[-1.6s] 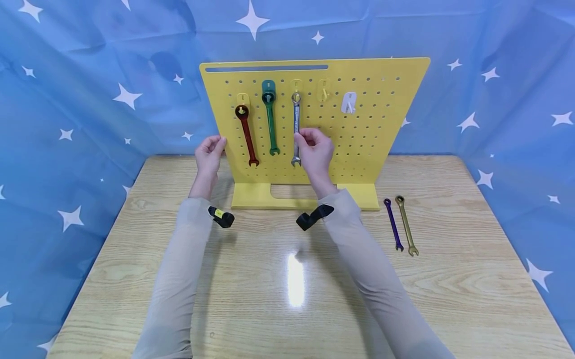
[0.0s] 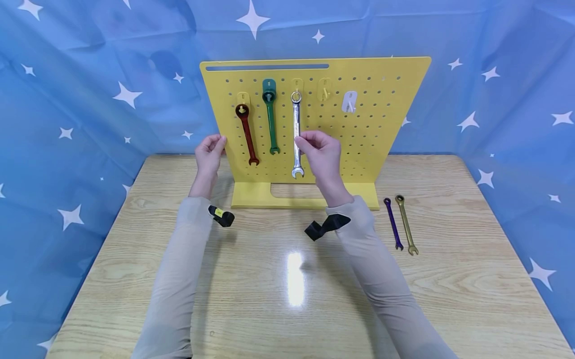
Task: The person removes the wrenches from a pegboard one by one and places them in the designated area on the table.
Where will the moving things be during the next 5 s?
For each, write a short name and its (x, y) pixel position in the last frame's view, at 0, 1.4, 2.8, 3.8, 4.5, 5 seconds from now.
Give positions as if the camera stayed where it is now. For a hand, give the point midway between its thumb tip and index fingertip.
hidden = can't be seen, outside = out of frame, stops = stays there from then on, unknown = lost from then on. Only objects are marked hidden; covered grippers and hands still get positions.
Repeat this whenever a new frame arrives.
silver-blue wrench: (296, 134) (352, 150) (416, 186) (426, 215) (423, 223) (422, 223)
right hand: (303, 138) (358, 154) (422, 187) (434, 213) (430, 223) (430, 224)

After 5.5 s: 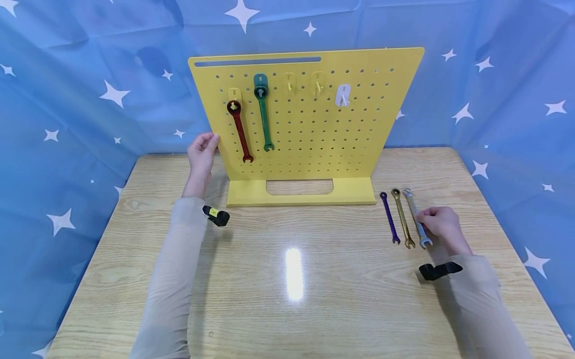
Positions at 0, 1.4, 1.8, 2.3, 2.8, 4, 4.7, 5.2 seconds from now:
right hand: (426, 218) (414, 194) (402, 187) (382, 178) (365, 168) (316, 147) (284, 133) (275, 125)

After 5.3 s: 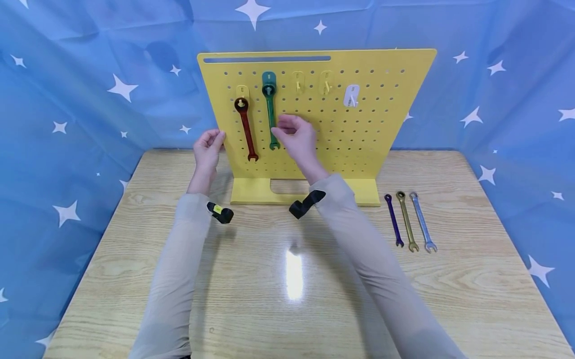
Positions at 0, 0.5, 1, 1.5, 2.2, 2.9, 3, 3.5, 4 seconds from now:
green wrench: (272, 119) (270, 118) (267, 120) (267, 122) (269, 125) (271, 128) stops
right hand: (281, 123) (276, 121) (274, 123) (273, 125) (274, 129) (276, 133) stops

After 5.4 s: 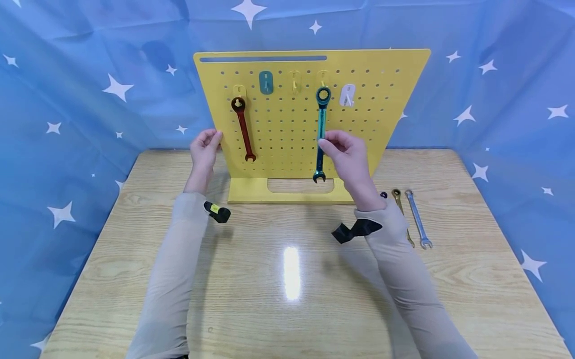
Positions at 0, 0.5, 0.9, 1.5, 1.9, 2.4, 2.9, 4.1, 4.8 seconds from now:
green wrench: (322, 135) (356, 141) (381, 147) (416, 161) (430, 178) (441, 203) (439, 215) (435, 219) (434, 219)
right hand: (327, 140) (360, 145) (385, 150) (420, 163) (436, 180) (447, 201) (445, 213) stops

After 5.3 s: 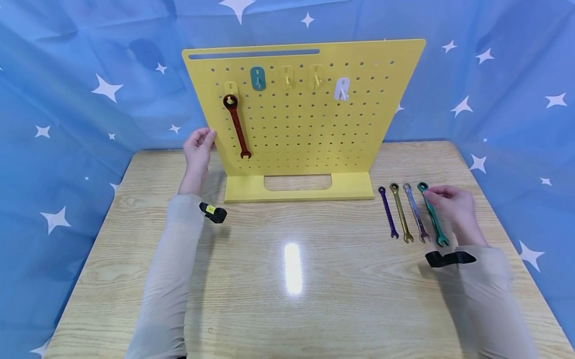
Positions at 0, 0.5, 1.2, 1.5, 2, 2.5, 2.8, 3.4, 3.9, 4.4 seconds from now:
right hand: (432, 191) (412, 178) (383, 162) (369, 157) (352, 149) (333, 147) (321, 145) (290, 143) (265, 136) (246, 128)

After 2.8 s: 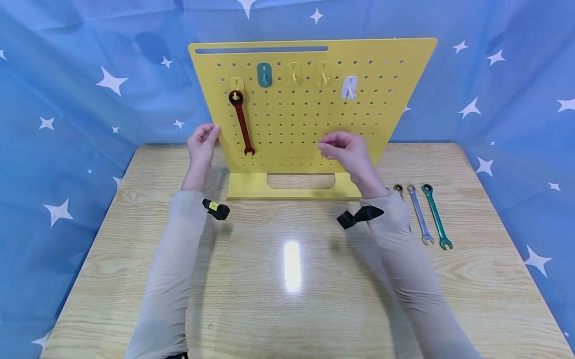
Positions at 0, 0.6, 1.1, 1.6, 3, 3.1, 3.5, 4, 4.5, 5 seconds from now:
red wrench: (243, 124) (243, 124) (243, 124) (243, 124) (244, 135) (244, 135) (244, 137) (242, 136) (261, 140) (290, 136)
right hand: (327, 144) (295, 141) (270, 134) (251, 125) (249, 134) (249, 134) (248, 135) (246, 134) (265, 137) (294, 134)

